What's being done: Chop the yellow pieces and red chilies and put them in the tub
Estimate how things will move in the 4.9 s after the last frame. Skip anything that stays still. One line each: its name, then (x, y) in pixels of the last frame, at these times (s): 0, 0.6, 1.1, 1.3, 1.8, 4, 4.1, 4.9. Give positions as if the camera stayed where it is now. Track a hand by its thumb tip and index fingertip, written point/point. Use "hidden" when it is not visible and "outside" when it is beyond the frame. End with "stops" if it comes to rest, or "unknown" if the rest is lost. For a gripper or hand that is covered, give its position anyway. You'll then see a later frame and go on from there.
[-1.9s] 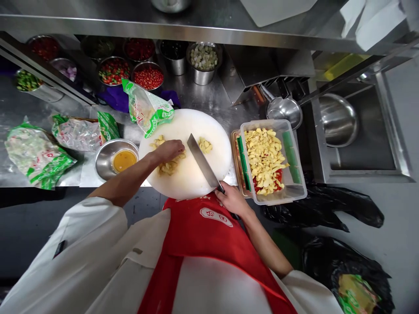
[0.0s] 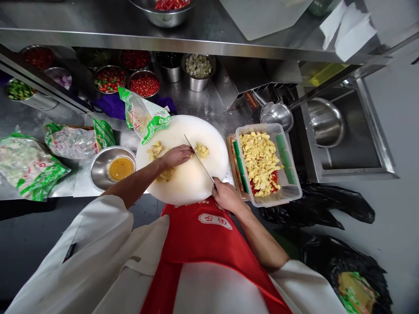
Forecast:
right hand: (216, 189)/(213, 184) (215, 187)/(212, 184) (212, 185)/(210, 184) (212, 186)/(210, 185) (211, 188)/(209, 187) (214, 189)/(211, 187) (213, 188)/(210, 186) (210, 180)/(206, 180)

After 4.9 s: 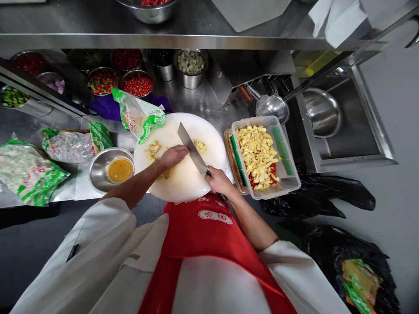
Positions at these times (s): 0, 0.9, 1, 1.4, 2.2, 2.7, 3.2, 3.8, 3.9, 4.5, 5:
steel cleaver with black handle: (196, 155) (200, 159) (201, 160) (198, 149) (202, 163) (198, 161) (199, 160) (196, 160) (197, 163) (199, 161) (194, 158)
left hand: (187, 154)/(189, 155) (187, 153)/(189, 155) (187, 153)/(189, 155) (181, 150)/(184, 150) (184, 154)/(187, 157) (183, 154)/(187, 157) (184, 154)/(186, 156) (166, 157)/(166, 155) (167, 162)/(167, 162) (185, 155)/(187, 157) (183, 156)/(187, 158)
right hand: (208, 176)/(205, 177) (215, 182)/(212, 182) (215, 183)/(213, 184) (208, 171)/(204, 171) (215, 186)/(213, 185) (212, 183)/(210, 183) (213, 181)/(211, 183) (211, 183)/(208, 185) (212, 185)/(210, 187) (213, 182)/(210, 178) (209, 179)/(207, 178)

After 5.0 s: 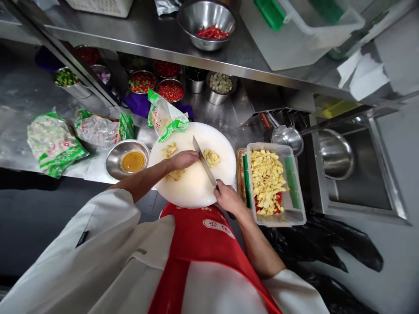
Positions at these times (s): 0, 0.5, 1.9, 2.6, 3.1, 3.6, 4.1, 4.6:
right hand: (217, 190)/(215, 189) (216, 189)/(215, 188) (213, 191)/(212, 192) (211, 189)/(210, 189) (210, 190)/(208, 190) (208, 189)/(205, 190) (209, 193)/(206, 194) (205, 184)/(206, 185)

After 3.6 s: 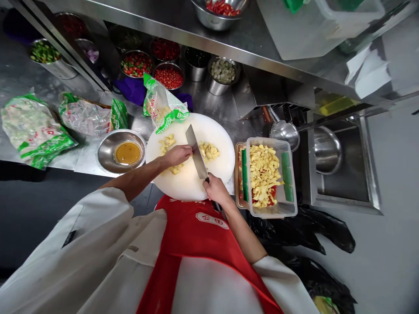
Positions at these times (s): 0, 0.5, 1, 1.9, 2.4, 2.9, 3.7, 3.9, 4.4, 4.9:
steel cleaver with black handle: (199, 158) (201, 161) (203, 156) (208, 163) (207, 166) (205, 165) (204, 165) (202, 158) (206, 169) (204, 166)
left hand: (190, 156)/(191, 159) (188, 154)/(189, 158) (191, 156)/(191, 159) (189, 143)/(192, 142) (194, 154)/(194, 158) (193, 155)/(193, 158) (191, 154)/(192, 157) (191, 155)/(192, 158) (178, 152)/(180, 153) (190, 159)/(189, 161)
right hand: (207, 183)/(204, 183) (208, 187)/(205, 188) (204, 178)/(205, 179) (215, 187)/(211, 185) (213, 189)/(210, 186) (212, 187)/(209, 186) (210, 186)/(208, 187) (209, 181)/(205, 182) (214, 194)/(212, 196) (212, 190)/(209, 188)

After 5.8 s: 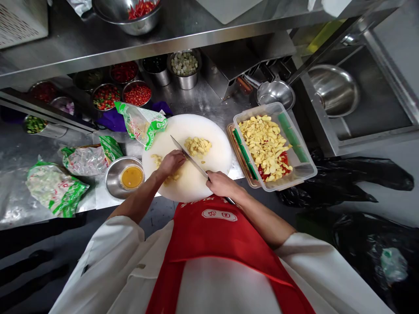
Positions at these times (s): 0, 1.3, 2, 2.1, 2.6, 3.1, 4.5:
steel cleaver with black handle: (192, 161) (194, 160) (191, 157) (187, 153) (188, 154) (193, 161) (204, 168)
left hand: (186, 159)/(186, 162) (182, 157)/(183, 159) (183, 157)/(183, 159) (182, 157)/(183, 159) (183, 158)/(184, 159) (170, 154)/(169, 153) (187, 161)/(190, 161)
right hand: (209, 179)/(208, 180) (210, 179)/(208, 181) (205, 176)/(205, 178) (202, 173)/(201, 174) (203, 175)/(202, 176) (210, 182)/(212, 186) (221, 187)/(217, 184)

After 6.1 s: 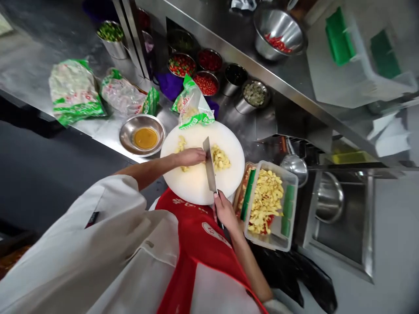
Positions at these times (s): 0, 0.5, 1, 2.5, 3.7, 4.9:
steel cleaver with black handle: (211, 171) (210, 167) (212, 171) (208, 162) (212, 165) (208, 173)
left hand: (204, 161)/(203, 165) (204, 160)/(201, 165) (204, 160)/(200, 165) (201, 158)/(201, 162) (201, 157)/(199, 161) (178, 138)/(182, 135)
right hand: (218, 194)/(212, 196) (216, 193)/(211, 195) (216, 193)/(211, 193) (213, 187)/(208, 187) (218, 191)/(211, 195) (214, 199)/(208, 200)

